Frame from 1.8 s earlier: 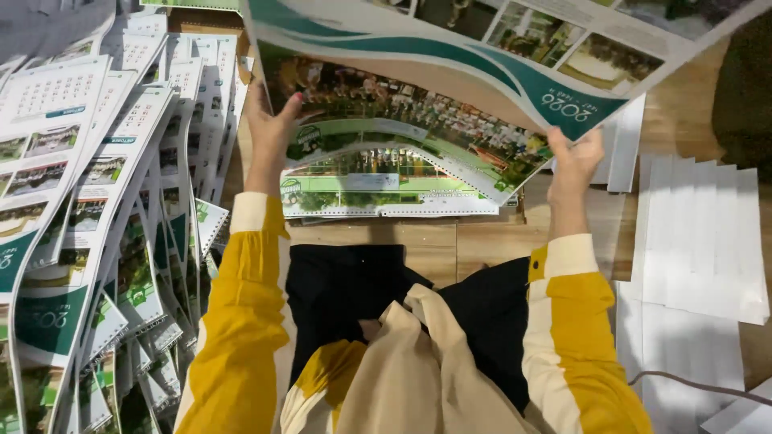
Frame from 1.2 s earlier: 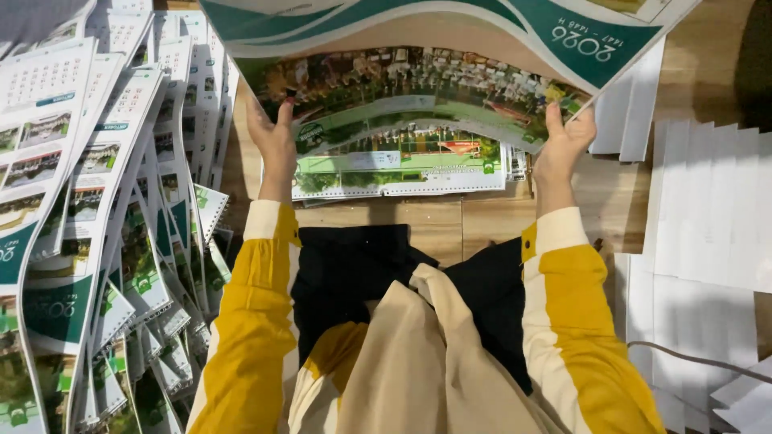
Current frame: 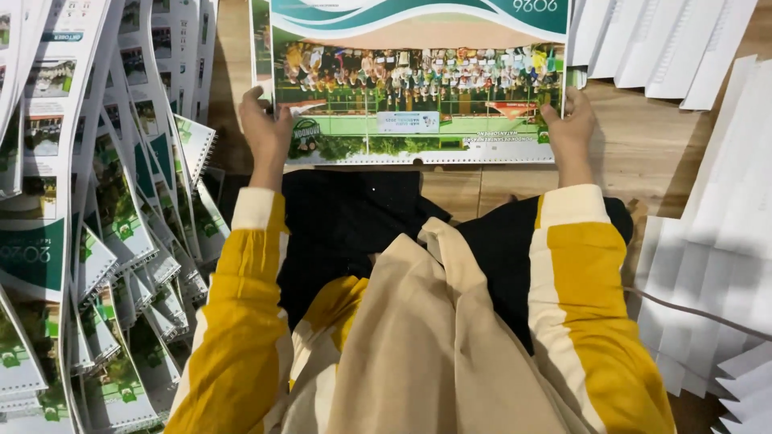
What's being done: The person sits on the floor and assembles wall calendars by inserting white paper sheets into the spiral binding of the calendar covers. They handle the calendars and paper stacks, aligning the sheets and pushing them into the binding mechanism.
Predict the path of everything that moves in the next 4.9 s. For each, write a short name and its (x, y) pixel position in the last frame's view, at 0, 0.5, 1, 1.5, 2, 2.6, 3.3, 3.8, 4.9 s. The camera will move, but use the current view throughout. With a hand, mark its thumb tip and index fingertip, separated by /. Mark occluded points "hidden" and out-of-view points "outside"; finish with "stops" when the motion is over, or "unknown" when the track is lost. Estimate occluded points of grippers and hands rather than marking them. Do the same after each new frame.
2026 wall calendar with green cover: (417, 60) (417, 64) (418, 66) (420, 62) (419, 15) outside outside (428, 2) (415, 45)
left hand: (285, 111)/(256, 91) (297, 158)/(274, 140) (299, 164)/(270, 137) (298, 156)/(268, 133) (280, 67)/(277, 64) (311, 11)/outside outside outside (313, 145)/(269, 127)
right hand: (547, 109)/(567, 91) (532, 149)/(562, 129) (521, 170)/(565, 127) (529, 162)/(569, 125) (559, 104)/(566, 93) outside outside outside (535, 133)/(560, 114)

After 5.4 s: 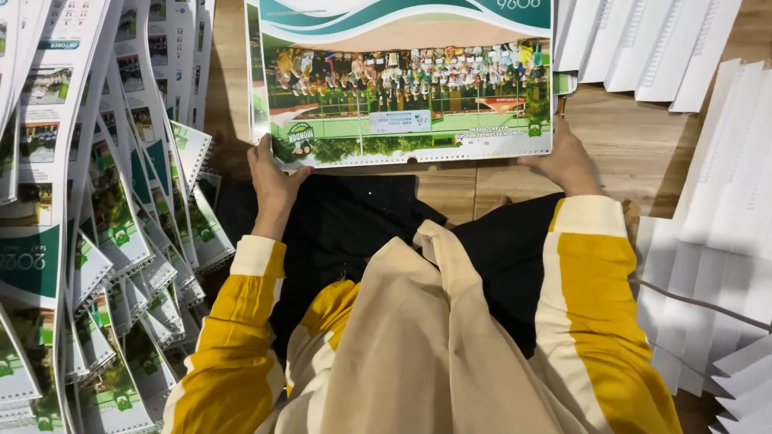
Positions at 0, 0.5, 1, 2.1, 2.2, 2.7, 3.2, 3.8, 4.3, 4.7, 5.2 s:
2026 wall calendar with green cover: (407, 60) (410, 19) outside outside (429, 23) (404, 56) (407, 64) (382, 47) (400, 47) stops
left hand: (308, 169)/(264, 135) (249, 33)/(249, 48) (301, 3)/outside outside outside (267, 11)/(251, 3) (281, 19)/outside (270, 40)/(228, 19) (412, 117)/(412, 83) (444, 176)/(454, 147) (449, 206)/(461, 183)
right hand: (515, 161)/(548, 123) (567, 29)/(566, 47) (543, 7)/outside (625, 32)/(650, 4) (635, 11)/outside (542, 49)/(562, 24) (532, 49)/(549, 30) (630, 63)/(629, 47) (699, 107)/(714, 108) (684, 216)/(696, 217) (625, 230)/(627, 231)

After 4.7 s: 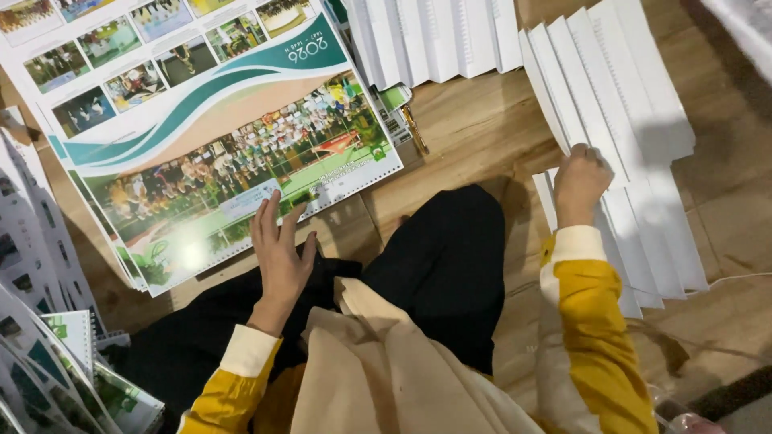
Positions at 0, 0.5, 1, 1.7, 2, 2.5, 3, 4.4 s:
white spiral binding wire: hidden hidden hidden (398, 183) (331, 223) (359, 207) (355, 198) (354, 200)
left hand: (311, 231)/(303, 203) (329, 256)/(324, 233) (326, 265)/(320, 247) (342, 247)/(333, 224) (320, 229)/(323, 223) (341, 219)/(342, 219) (333, 208)/(335, 214) (334, 212)/(338, 216)
right hand: (568, 161)/(576, 160) (520, 198)/(520, 198) (503, 171)/(514, 179) (425, 173)/(426, 170) (365, 218)/(365, 206) (391, 187)/(391, 194) (386, 181)/(389, 190) (385, 180)/(385, 187)

